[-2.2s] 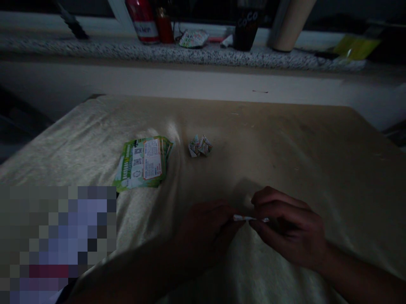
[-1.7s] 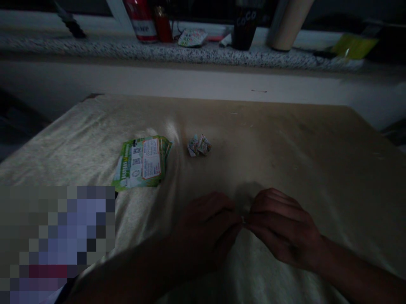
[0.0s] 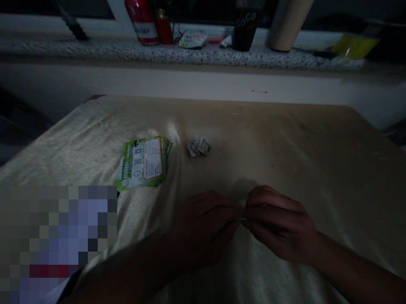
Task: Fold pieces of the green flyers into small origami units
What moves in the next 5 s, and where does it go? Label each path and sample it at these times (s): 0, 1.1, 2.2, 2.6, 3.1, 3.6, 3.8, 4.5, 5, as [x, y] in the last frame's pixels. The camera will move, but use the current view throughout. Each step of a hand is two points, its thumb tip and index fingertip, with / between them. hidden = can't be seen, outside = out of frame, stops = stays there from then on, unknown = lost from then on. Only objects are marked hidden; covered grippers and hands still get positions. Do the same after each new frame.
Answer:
small folded flyer piece: [242, 219] [243, 215] [248, 207] [246, 210] [245, 220] [245, 222] [249, 229] [251, 201] [248, 206]
left hand: [237, 220]/[239, 223] [238, 216]/[241, 217] [235, 213]/[232, 210] [238, 217]/[226, 233] [244, 233]/[227, 244] [243, 235]/[233, 245] [249, 241]/[254, 250] [239, 229]/[221, 251] [238, 214]/[230, 231]
right hand: [248, 223]/[243, 222] [253, 217]/[249, 219] [248, 219]/[246, 223] [247, 224]/[248, 229] [248, 224]/[252, 231] [249, 229]/[253, 238] [252, 227]/[252, 239] [258, 202]/[258, 214] [250, 217]/[247, 220]

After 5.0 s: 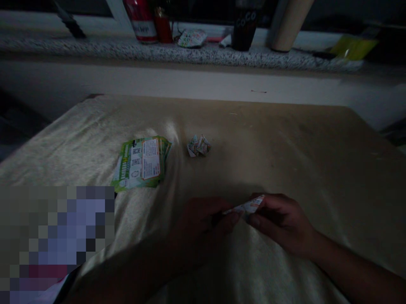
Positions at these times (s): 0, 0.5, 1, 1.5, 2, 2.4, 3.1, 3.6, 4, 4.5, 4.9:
small folded flyer piece: [247, 207] [246, 215] [239, 213] [239, 212] [239, 213] [239, 208] [241, 207] [243, 211] [243, 220] [238, 204] [239, 205]
left hand: [238, 215]/[230, 232] [239, 221]/[237, 225] [238, 220]/[235, 227] [239, 221]/[236, 224] [239, 224]/[234, 232] [238, 218]/[235, 224] [239, 222]/[231, 229] [238, 226]/[232, 232] [235, 231]/[231, 240] [234, 213]/[230, 217] [238, 220]/[236, 213]
right hand: [249, 218]/[247, 222] [244, 227]/[244, 232] [248, 221]/[253, 226] [249, 223]/[250, 226] [249, 225]/[252, 233] [249, 219]/[255, 231] [244, 216]/[243, 220] [245, 217]/[245, 214] [245, 223]/[245, 224] [246, 207]/[245, 201] [242, 211]/[238, 206]

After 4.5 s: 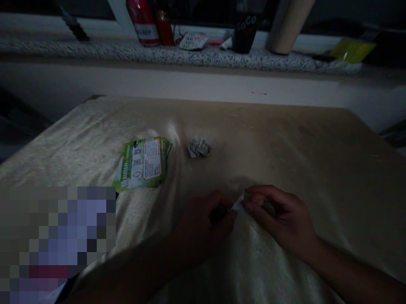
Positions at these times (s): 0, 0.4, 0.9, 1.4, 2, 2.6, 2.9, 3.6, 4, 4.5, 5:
small folded flyer piece: [238, 204] [239, 205] [238, 211] [234, 208] [238, 211] [249, 202] [248, 204] [247, 207] [246, 212] stops
left hand: [234, 213]/[231, 217] [238, 220]/[236, 213] [237, 217]/[236, 207] [236, 213]/[238, 204] [238, 218]/[248, 207] [236, 215]/[237, 198] [239, 213]/[239, 205] [242, 221]/[243, 201] [245, 224]/[247, 213] [241, 221]/[242, 212] [240, 226]/[240, 210]
right hand: [246, 207]/[246, 201] [243, 211]/[238, 207] [241, 223]/[232, 213] [242, 220]/[237, 215] [246, 212]/[242, 209] [257, 201]/[247, 208] [258, 206]/[244, 206] [266, 220]/[243, 220] [260, 236]/[248, 240] [251, 242]/[246, 235] [248, 227]/[241, 225]

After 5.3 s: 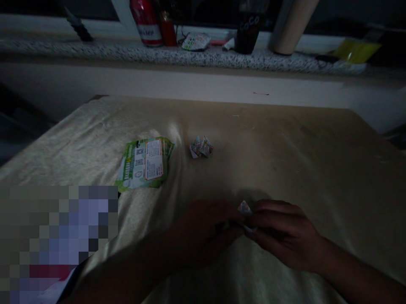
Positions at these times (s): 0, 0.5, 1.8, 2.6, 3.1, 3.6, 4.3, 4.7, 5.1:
small folded flyer piece: [245, 214] [244, 215] [243, 214] [245, 214] [247, 212] [249, 216] [243, 213] [246, 223] [246, 229]
left hand: [241, 231]/[245, 226] [241, 230]/[247, 227] [247, 227]/[239, 208] [244, 220]/[243, 212] [243, 216]/[245, 218] [242, 218]/[248, 222] [244, 224]/[246, 225] [243, 226]/[244, 233] [244, 229]/[247, 237]
right hand: [249, 232]/[244, 229] [254, 234]/[245, 230] [248, 227]/[251, 207] [248, 224]/[247, 218] [247, 222]/[242, 222] [243, 229]/[244, 227] [250, 222]/[245, 220] [247, 222]/[246, 227] [250, 226]/[255, 232]

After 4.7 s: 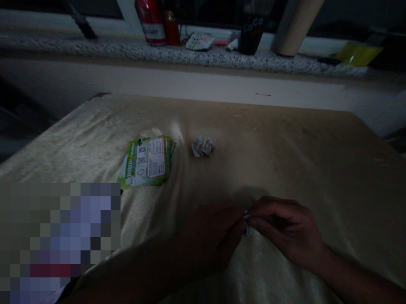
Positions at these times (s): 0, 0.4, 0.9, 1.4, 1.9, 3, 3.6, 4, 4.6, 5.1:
small folded flyer piece: [247, 222] [248, 228] [248, 223] [252, 229] [249, 244] [251, 256] [249, 247] [248, 248] [237, 223] [238, 239]
left hand: [245, 225]/[245, 232] [246, 228]/[248, 236] [244, 221]/[251, 229] [249, 230]/[248, 238] [248, 236]/[244, 248] [256, 237]/[245, 257] [249, 228]/[242, 248] [250, 229]/[238, 248] [240, 203]/[232, 226] [244, 223]/[230, 246]
right hand: [248, 221]/[248, 226] [251, 225]/[256, 231] [251, 225]/[251, 235] [251, 235]/[260, 247] [248, 249]/[257, 260] [256, 252]/[271, 270] [251, 239]/[267, 256] [251, 242]/[272, 255] [252, 229]/[246, 216] [247, 245]/[239, 236]

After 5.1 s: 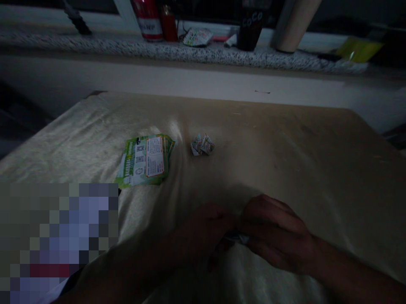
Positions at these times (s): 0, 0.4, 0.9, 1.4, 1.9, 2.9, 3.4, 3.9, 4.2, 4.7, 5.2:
small folded flyer piece: [237, 237] [252, 221] [251, 219] [254, 229] [251, 235] [251, 233] [246, 242] [242, 250] [239, 256] [243, 256] [243, 251]
left hand: [243, 222]/[229, 244] [241, 217]/[230, 239] [245, 222]/[236, 243] [252, 236]/[238, 252] [247, 236]/[232, 245] [246, 242]/[230, 258] [248, 246]/[232, 259] [256, 245]/[222, 256] [257, 240]/[226, 256] [257, 245]/[224, 257] [255, 239]/[232, 258]
right hand: [247, 243]/[239, 234] [248, 229]/[246, 233] [246, 242]/[255, 247] [253, 246]/[259, 256] [250, 251]/[260, 262] [245, 248]/[256, 256] [244, 259]/[257, 263] [245, 260]/[258, 264] [246, 258]/[260, 263] [249, 262]/[261, 264] [247, 253]/[256, 259]

